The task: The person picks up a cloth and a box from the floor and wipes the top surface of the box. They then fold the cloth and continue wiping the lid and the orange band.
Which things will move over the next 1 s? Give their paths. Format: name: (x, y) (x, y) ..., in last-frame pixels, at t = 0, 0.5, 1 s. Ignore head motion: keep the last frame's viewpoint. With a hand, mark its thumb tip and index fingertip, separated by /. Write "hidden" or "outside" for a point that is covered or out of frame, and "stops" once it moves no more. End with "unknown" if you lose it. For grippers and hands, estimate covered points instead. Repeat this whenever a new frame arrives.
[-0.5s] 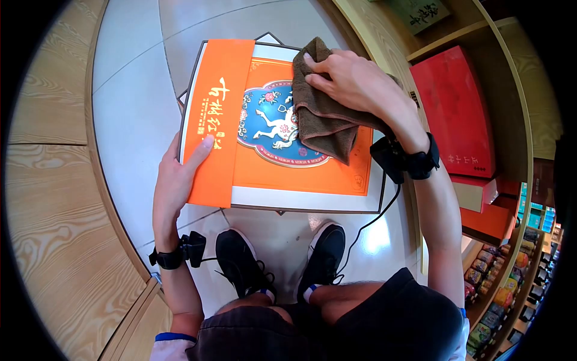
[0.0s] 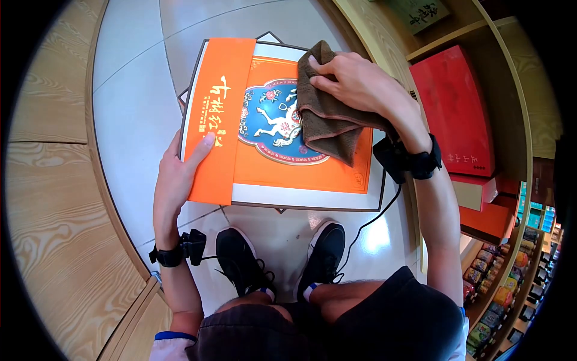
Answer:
brown cleaning cloth: (332, 108) (342, 117) (290, 108)
right hand: (313, 69)/(325, 71) (322, 78)/(328, 80) (265, 79)/(269, 60)

